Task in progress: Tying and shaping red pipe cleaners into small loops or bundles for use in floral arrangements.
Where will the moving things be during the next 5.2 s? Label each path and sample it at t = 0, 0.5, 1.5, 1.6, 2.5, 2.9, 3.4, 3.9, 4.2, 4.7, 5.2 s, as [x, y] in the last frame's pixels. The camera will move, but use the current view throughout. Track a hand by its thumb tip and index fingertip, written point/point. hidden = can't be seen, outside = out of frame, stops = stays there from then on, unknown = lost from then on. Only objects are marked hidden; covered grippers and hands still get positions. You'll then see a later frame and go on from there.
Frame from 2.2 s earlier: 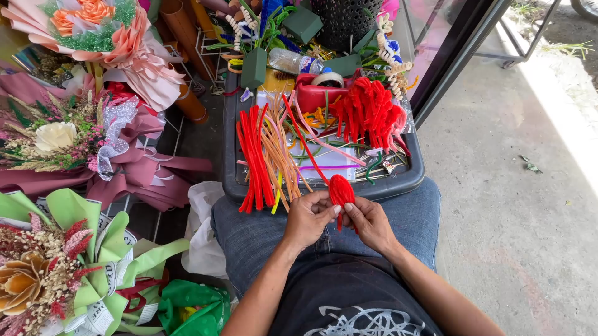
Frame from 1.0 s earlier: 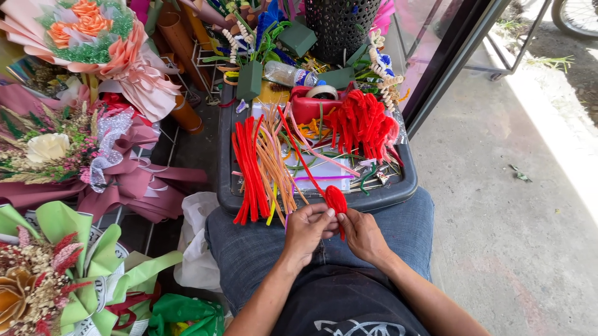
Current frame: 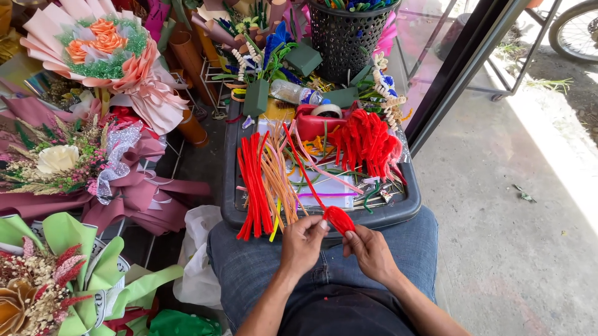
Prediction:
red pipe cleaner looped petal: [339, 220] [340, 218] [335, 224] [338, 220] [339, 218] [336, 222] [339, 221] [336, 227] [331, 230] [331, 231] [341, 247]
left hand: [326, 223]/[329, 220] [338, 233]/[337, 227] [325, 211]/[333, 225] [327, 217]/[332, 225] [341, 233]/[339, 229] [334, 226]/[338, 233] [337, 231]/[335, 230] [329, 216]/[336, 226] [321, 215]/[325, 224] [320, 213]/[326, 222] [349, 256]/[352, 238]
right hand: [347, 231]/[344, 246] [340, 229]/[343, 245] [341, 233]/[339, 253] [345, 232]/[341, 250] [341, 229]/[347, 248] [341, 234]/[348, 253] [340, 229]/[343, 255] [340, 236]/[342, 255] [339, 238]/[342, 257] [339, 241]/[345, 260] [343, 247]/[357, 264]

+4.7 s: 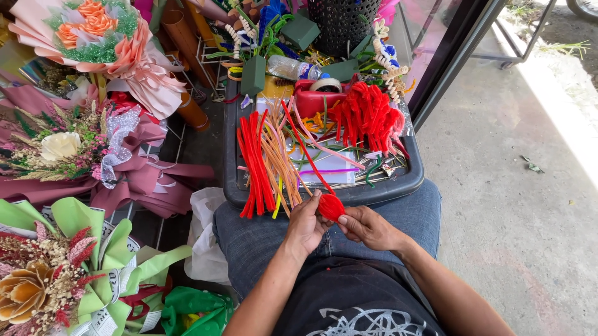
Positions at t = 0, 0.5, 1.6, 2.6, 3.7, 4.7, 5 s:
red pipe cleaner looped petal: [331, 207] [341, 222] hidden [359, 229] [334, 204] [325, 219] [322, 223]
left hand: [320, 190]/[326, 199] [349, 231]/[352, 213] [336, 219]/[341, 217] [351, 232]/[350, 231] [330, 211]/[333, 207] [335, 222]/[339, 216] [333, 223]/[327, 209]
right hand: [339, 216]/[345, 235] [343, 222]/[357, 238] [344, 219]/[352, 234] [352, 208]/[351, 211] [332, 214]/[334, 212] [337, 223]/[331, 218] [335, 224]/[333, 220]

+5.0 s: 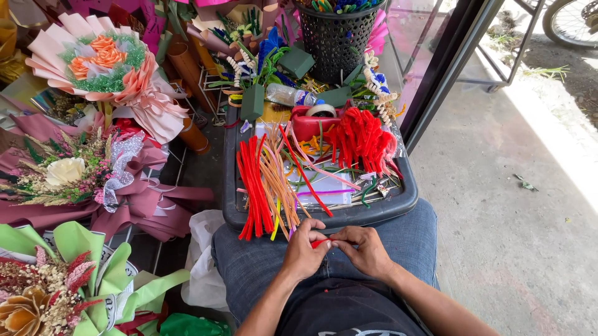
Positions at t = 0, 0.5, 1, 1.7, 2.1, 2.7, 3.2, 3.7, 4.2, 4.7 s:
red pipe cleaner looped petal: [320, 243] [359, 259] [325, 217] [332, 224] [341, 223] [349, 236] [352, 244] [339, 236] stops
left hand: [331, 242]/[324, 228] [334, 248]/[339, 259] [338, 226]/[337, 220] [340, 228]/[340, 235] [347, 231]/[347, 242] [345, 247]/[346, 245] [354, 267]/[354, 262] [338, 221]/[340, 224] [336, 223]/[340, 225] [341, 225]/[340, 226]
right hand: [332, 243]/[330, 240] [345, 249]/[346, 250] [338, 232]/[342, 229] [339, 250]/[336, 247] [340, 260]/[339, 253] [356, 221]/[357, 233] [355, 222]/[356, 236] [338, 252]/[343, 258] [341, 230]/[340, 232] [337, 233]/[342, 232]

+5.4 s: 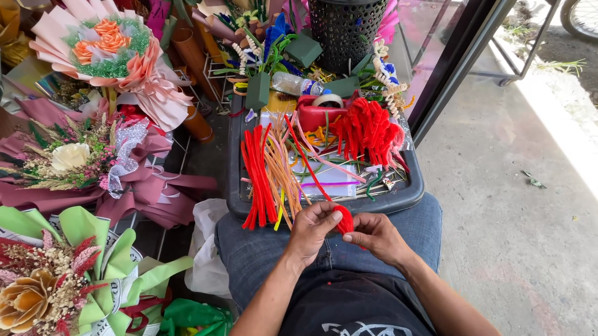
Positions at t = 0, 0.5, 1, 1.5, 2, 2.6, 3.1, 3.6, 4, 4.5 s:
red pipe cleaner looped petal: [343, 220] [345, 224] [341, 225] [338, 221] [338, 225] [335, 235] [338, 222] [334, 228] stops
left hand: [341, 211]/[340, 207] [346, 216]/[344, 210] [345, 218]/[344, 216] [338, 210]/[336, 209] [335, 210]/[336, 217] [341, 217]/[334, 228] [331, 202]/[334, 208] [325, 209]/[344, 212] [325, 211]/[342, 219] [316, 203]/[345, 207]
right hand: [341, 239]/[345, 236] [342, 227]/[346, 226] [335, 238]/[342, 230] [335, 231]/[337, 224] [339, 241]/[344, 241] [335, 250]/[341, 247] [338, 237]/[340, 237] [333, 245]/[332, 247] [332, 247]/[331, 250] [336, 245]/[333, 245]

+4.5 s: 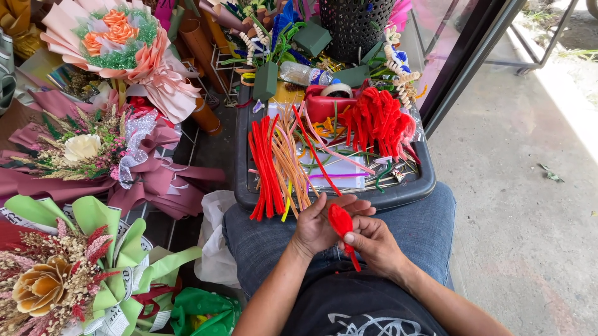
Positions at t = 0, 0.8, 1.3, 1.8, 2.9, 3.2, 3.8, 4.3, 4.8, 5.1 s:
red pipe cleaner looped petal: [340, 221] [349, 209] [345, 202] [349, 197] [333, 187] [327, 185] [343, 189] [382, 93] [375, 103] [374, 99]
left hand: [324, 194]/[354, 198] [348, 203]/[347, 202] [362, 206]/[355, 212] [361, 211]/[352, 205] [346, 197]/[336, 192] [338, 197]/[331, 191] [343, 202]/[339, 195] [339, 233]/[340, 227] stops
right hand: [345, 237]/[342, 237] [347, 215]/[344, 231] [357, 212]/[355, 201] [350, 218]/[349, 215] [349, 222]/[346, 226] [356, 225]/[351, 211] [359, 212]/[356, 220] [383, 105]/[379, 118] [379, 114]/[378, 128] [378, 109]/[378, 122]

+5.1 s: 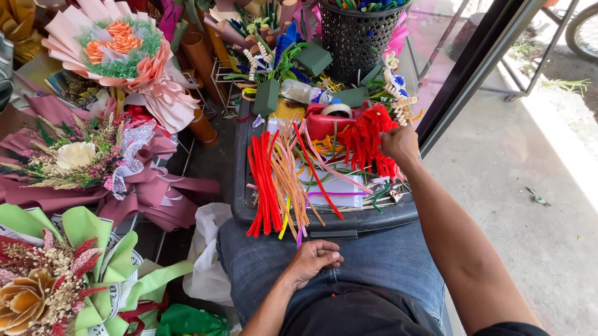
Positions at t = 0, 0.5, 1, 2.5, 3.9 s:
small bunch of red pipe cleaners: hidden hidden [262, 176] [343, 210] [368, 212]
left hand: [338, 255]/[340, 251] [287, 193]/[281, 194] [278, 191]/[272, 189] [335, 229]/[334, 222] [336, 228]/[338, 228]
right hand: [381, 132]/[380, 144] [368, 211]/[367, 217] [361, 234]/[359, 235] [352, 225]/[349, 219] [360, 235]/[359, 227]

